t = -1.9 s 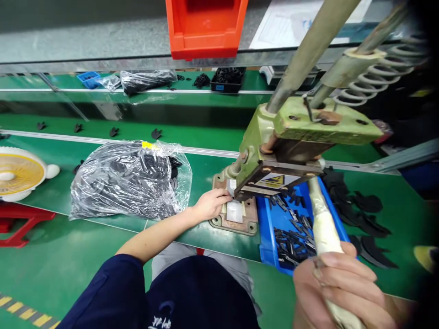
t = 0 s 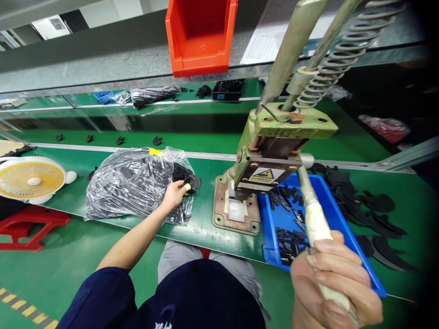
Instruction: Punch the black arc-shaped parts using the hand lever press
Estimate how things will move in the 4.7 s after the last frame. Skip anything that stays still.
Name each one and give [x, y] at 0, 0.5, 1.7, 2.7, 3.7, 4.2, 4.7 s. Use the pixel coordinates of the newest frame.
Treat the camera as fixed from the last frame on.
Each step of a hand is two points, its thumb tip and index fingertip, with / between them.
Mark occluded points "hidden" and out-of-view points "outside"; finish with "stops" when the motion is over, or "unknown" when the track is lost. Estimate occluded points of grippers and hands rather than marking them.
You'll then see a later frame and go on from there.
black arc-shaped part: [187, 184] [217, 190] hidden [225, 196] [225, 196] [225, 196] hidden
black arc-shaped part: hidden hidden hidden hidden [200, 192] [211, 200] [229, 201]
left hand: [192, 185]/[191, 187] [226, 199]/[219, 192] unknown
right hand: [341, 308]/[314, 285] [327, 292]/[318, 283] [330, 298]/[321, 286] [326, 293]/[319, 287] [322, 288]/[317, 284] stops

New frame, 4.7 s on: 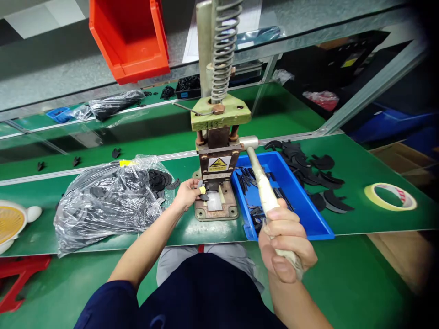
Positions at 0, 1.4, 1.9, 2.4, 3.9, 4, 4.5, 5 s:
tape-wrapped press lever: [266, 192] [267, 194] [266, 193] [263, 194] [371, 155] stops
black arc-shaped part: [204, 196] hidden [208, 197] [205, 198] [200, 212] [201, 214] [209, 218] [210, 214]
right hand: [274, 253]/[270, 247] [273, 253]/[274, 250] [275, 255]/[274, 252] [272, 255]/[272, 251] [212, 215]/[209, 206] [213, 215]/[210, 209] [218, 213]/[215, 210] [220, 218]/[217, 213]

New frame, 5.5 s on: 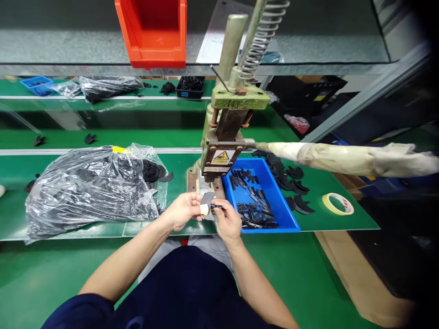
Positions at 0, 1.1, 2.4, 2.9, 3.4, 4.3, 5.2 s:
black arc-shaped part: [207, 201] [198, 199] [168, 151] [146, 143] [126, 135] stops
left hand: [213, 210]/[205, 205] [199, 206]/[200, 204] [169, 162]/[165, 161] unknown
right hand: [215, 208]/[212, 204] [215, 208]/[214, 194] [234, 201]/[239, 193] unknown

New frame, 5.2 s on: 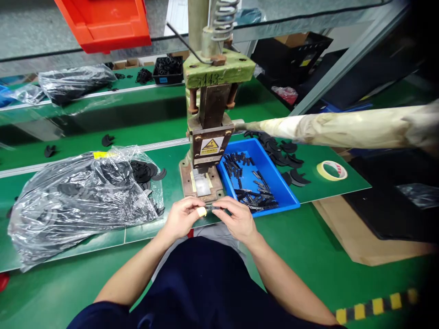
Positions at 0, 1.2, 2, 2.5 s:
tape-wrapped press lever: [343, 128] [343, 128] [280, 161] [257, 174]
narrow black strip: [209, 207] [195, 177] [200, 177] [200, 177]
left hand: [206, 211]/[205, 208] [191, 181]/[194, 182] [195, 184]/[200, 179] [197, 185]/[200, 179]

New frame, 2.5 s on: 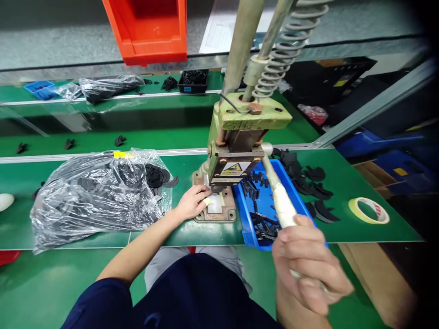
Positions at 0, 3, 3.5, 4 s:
right hand: [311, 279]/[296, 276] [283, 265]/[290, 274] [289, 261]/[288, 270] [284, 261]/[285, 267]

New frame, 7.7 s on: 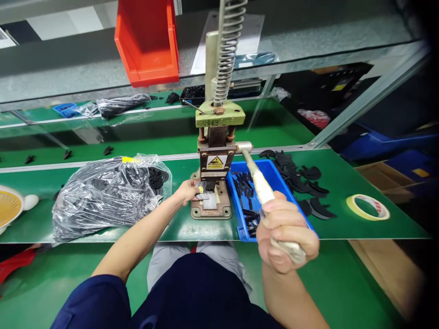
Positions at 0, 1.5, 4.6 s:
tape-wrapped press lever: [263, 189] [290, 158] hidden
black arc-shaped part: [203, 195] [200, 239] hidden
left hand: [205, 190]/[202, 186] [189, 234]/[198, 242] [167, 185]/[167, 174]
right hand: [273, 245]/[275, 231] [197, 234]/[199, 241] unknown

